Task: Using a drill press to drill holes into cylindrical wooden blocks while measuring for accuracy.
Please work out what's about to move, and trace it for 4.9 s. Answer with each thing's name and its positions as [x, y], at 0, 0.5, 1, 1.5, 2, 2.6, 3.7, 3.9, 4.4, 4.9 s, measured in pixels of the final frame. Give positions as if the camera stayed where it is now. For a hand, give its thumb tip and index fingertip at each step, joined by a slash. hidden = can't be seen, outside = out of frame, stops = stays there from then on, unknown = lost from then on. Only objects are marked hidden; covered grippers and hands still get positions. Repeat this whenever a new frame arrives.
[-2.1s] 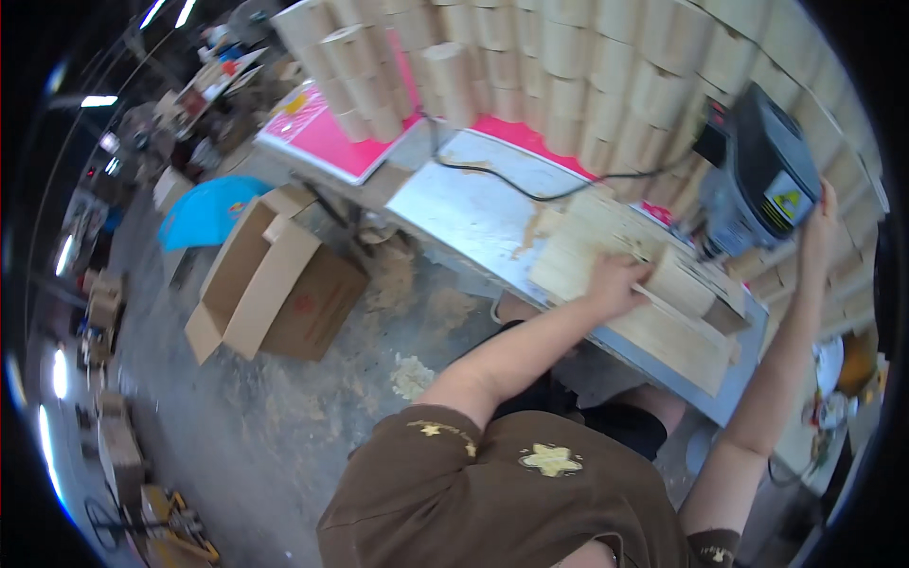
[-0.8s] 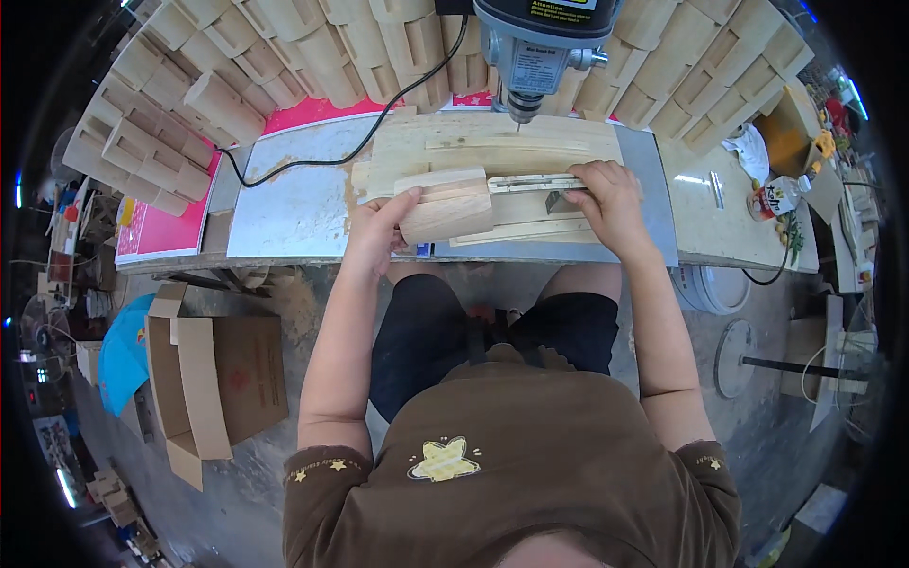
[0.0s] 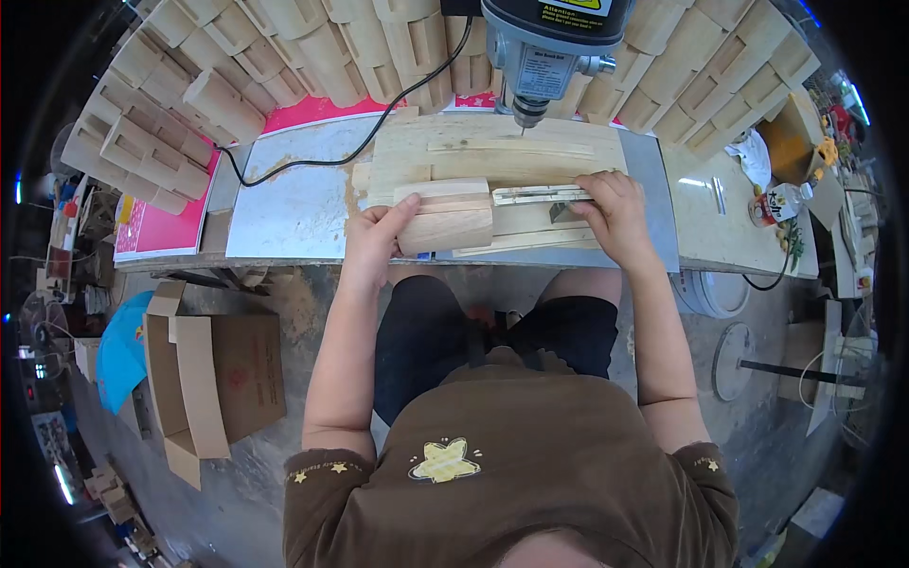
grooved cylindrical wooden block: [445, 216] [480, 211] [534, 204] [513, 156] [497, 157] [498, 159] [532, 156] stops
wooden jig with guide arm: [554, 212] [573, 211] [591, 210] [569, 161] [562, 162] [565, 161] [593, 166] [594, 165] [584, 165] [591, 166]
drill press feed lever with red knob: [635, 9] [635, 9] [635, 9] [635, 9] [635, 9] [621, 83] [637, 17] [647, 37] [611, 105] [637, 74]
left hand: [410, 195]/[412, 220] [450, 193]/[447, 223] [502, 251]/[477, 207] [493, 211]/[467, 162] [474, 201]/[459, 160] [473, 198]/[457, 159] [503, 198]/[487, 159] stops

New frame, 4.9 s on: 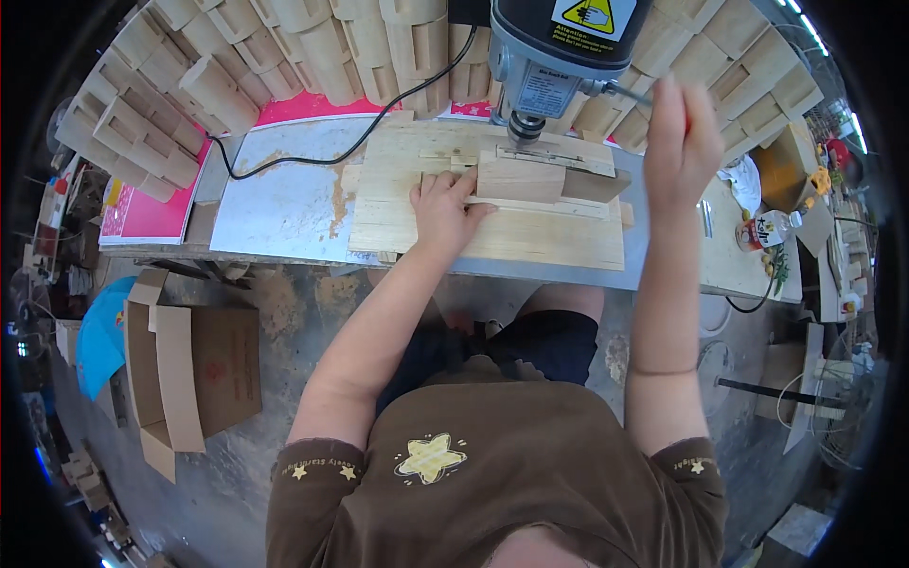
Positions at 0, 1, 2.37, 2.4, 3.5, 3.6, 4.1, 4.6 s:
grooved cylindrical wooden block: [520, 170] [385, 177] [203, 179] [185, 168] [96, 105] stops
grooved cylindrical wooden block: [205, 81] [205, 81] [205, 81] [205, 81] [205, 81] [205, 81] [209, 86] [193, 113]
wooden jig with guide arm: [582, 183] [546, 214] [536, 239] stops
drill press feed lever with red knob: [638, 98] [653, 33] stops
left hand: [488, 210]/[478, 171] [366, 207]/[347, 176] [220, 208]/[188, 194] [199, 193]/[167, 185] [167, 81]/[124, 95] [209, 79]/[162, 92] [233, 86]/[201, 106] [209, 118]/[188, 134]
right hand: [651, 80]/[649, 81] [582, 216]/[586, 195] [583, 245]/[588, 221] [582, 245]/[587, 221] [584, 256]/[593, 232] [585, 257]/[593, 232] [574, 257]/[583, 232] [566, 252]/[576, 225]

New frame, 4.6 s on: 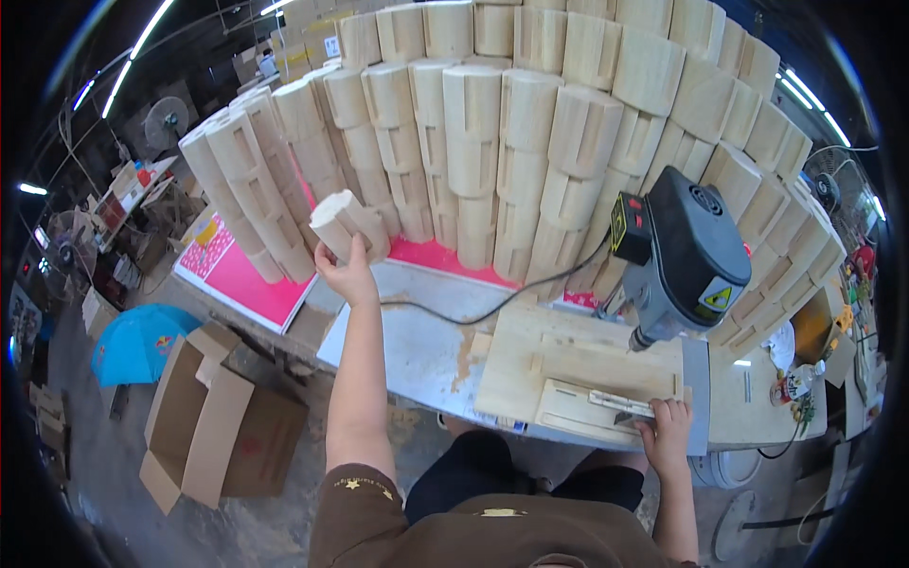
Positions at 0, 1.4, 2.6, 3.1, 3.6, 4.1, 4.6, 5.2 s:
grooved cylindrical wooden block: [339, 223] [547, 393] [591, 357] [590, 357] [587, 357] [587, 356] [610, 360] [610, 361]
wooden jig with guide arm: [621, 416] [625, 404] [633, 368] [640, 370] [637, 369] [637, 369] [656, 372] [654, 372]
drill press feed lever with red knob: [731, 256] [731, 256] [731, 256] [726, 274] [708, 330] [695, 338] [718, 269] [704, 334]
left hand: [355, 236]/[326, 239] [552, 382]/[548, 365] [566, 388]/[559, 353] [563, 385]/[557, 357] [558, 386]/[554, 356] [558, 385]/[555, 355] [582, 387]/[580, 356] [582, 388]/[579, 358]
right hand: [639, 427]/[651, 406] [645, 402]/[650, 381] [637, 370]/[646, 342] [742, 244]/[737, 236] [712, 344]/[709, 349] [685, 361]/[686, 358] [730, 222]/[725, 228] [701, 356]/[695, 362]

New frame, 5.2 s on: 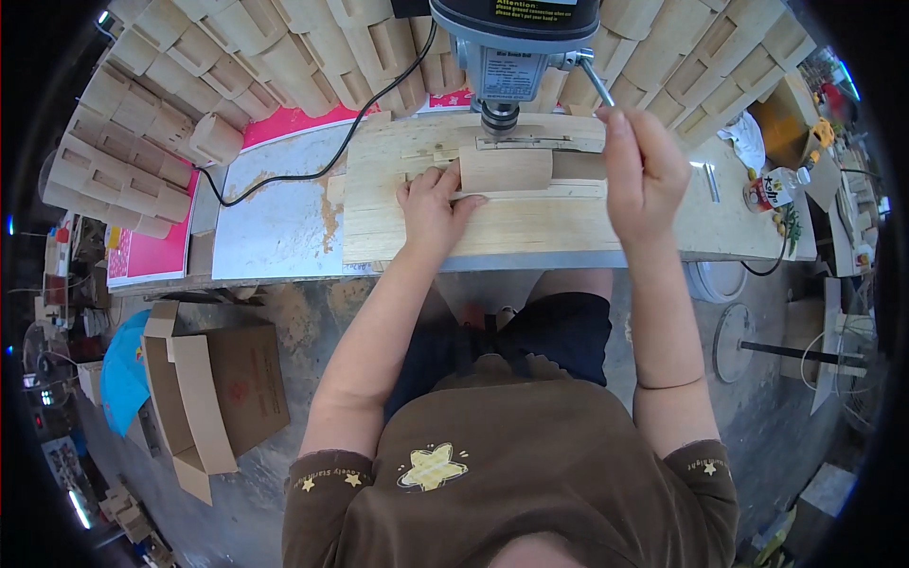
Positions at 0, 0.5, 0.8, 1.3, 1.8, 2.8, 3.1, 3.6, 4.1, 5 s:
grooved cylindrical wooden block: [506, 159] [507, 158] [506, 159] [507, 155] [354, 207] [455, 225] [503, 214] [506, 158] [475, 159] [469, 166]
wooden jig with guide arm: [571, 163] [568, 163] [575, 163] [571, 158] [538, 211] [536, 218] [562, 215] [564, 164] [548, 162] [540, 164]
drill press feed lever with red knob: [601, 87] [596, 98] [610, 9] outside outside outside outside outside outside [603, 88]
left hand: [481, 200]/[464, 165] [481, 200]/[466, 164] [480, 202]/[465, 166] [488, 195]/[464, 162] [337, 218]/[333, 221] [419, 202]/[419, 228] [437, 204]/[445, 212] [487, 221]/[456, 170] [455, 208]/[436, 169] [449, 204]/[433, 180]
right hand: [607, 121]/[602, 131] [588, 136]/[588, 131] outside [569, 157]/[569, 128] [569, 205]/[572, 182] [563, 214]/[570, 192] [567, 217]/[572, 191] [562, 165]/[567, 134] [608, 82]/[625, 54] [598, 132]/[597, 122]

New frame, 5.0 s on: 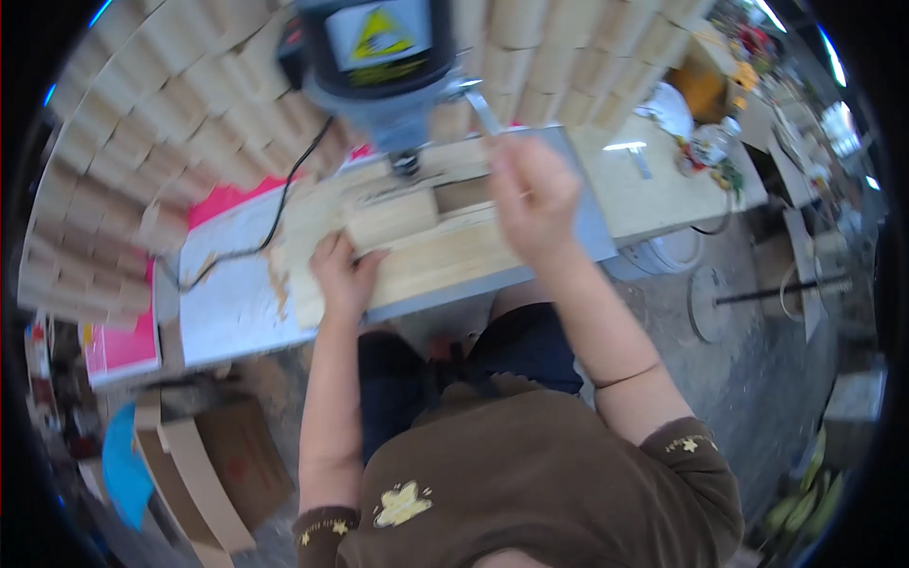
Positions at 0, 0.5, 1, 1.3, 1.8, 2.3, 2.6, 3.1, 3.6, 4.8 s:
grooved cylindrical wooden block: [391, 214] [371, 220] [418, 198] [419, 199] [428, 193] [432, 195] [429, 193] [401, 219] [335, 284] [401, 203]
wooden jig with guide arm: [457, 195] [425, 203] [485, 185] [485, 186] [480, 185] [496, 181] [492, 180] [464, 202] [454, 237] [459, 191]
drill press feed lever with red knob: [484, 114] [470, 129] [469, 34] [477, 81] [480, 121] [501, 52] [487, 5] stops
left hand: [380, 255]/[361, 236] [368, 259]/[352, 239] [407, 244]/[381, 214] [411, 245]/[385, 216] [414, 243]/[389, 211] [414, 241]/[387, 210] [417, 240]/[390, 209] [382, 264]/[363, 244] [298, 278]/[307, 291] [395, 254]/[359, 218]
right hand: [490, 158]/[487, 148] [467, 172]/[471, 168] outside [491, 35]/[497, 54] [478, 171]/[470, 164] [495, 3]/[509, 29] [478, 5]/outside [492, 193]/[485, 171] [482, 222]/[476, 199] [463, 194]/[459, 155]

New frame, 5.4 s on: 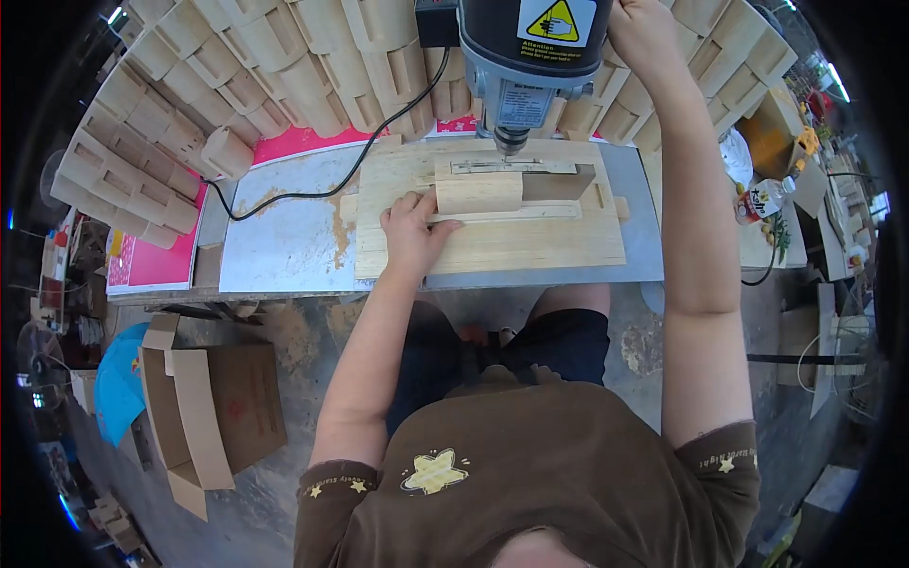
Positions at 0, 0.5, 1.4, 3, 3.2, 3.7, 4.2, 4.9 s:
grooved cylindrical wooden block: [479, 183] [478, 182] [509, 182] [509, 180] [509, 179] [320, 210] [230, 267] [174, 267]
wooden jig with guide arm: [547, 185] [546, 184] [572, 185] [572, 183] [568, 182] [542, 220] [539, 228] [539, 228]
drill press feed lever with red knob: [609, 40] [595, 108] [606, 39] [608, 24] [612, 24] [612, 24] hidden hidden
left hand: [455, 227]/[441, 192] [455, 226]/[442, 190] [485, 224]/[471, 185] [499, 218]/[479, 185] [494, 209]/[473, 181] [323, 235]/[290, 216] [247, 276]/[207, 265] [189, 267]/[165, 280]
right hand: outside/[596, 5] [612, 137]/[603, 131] outside [604, 15]/[597, 16] [570, 169]/[566, 146] [579, 214]/[577, 194] [583, 219]/[581, 197] [593, 231]/[594, 206]

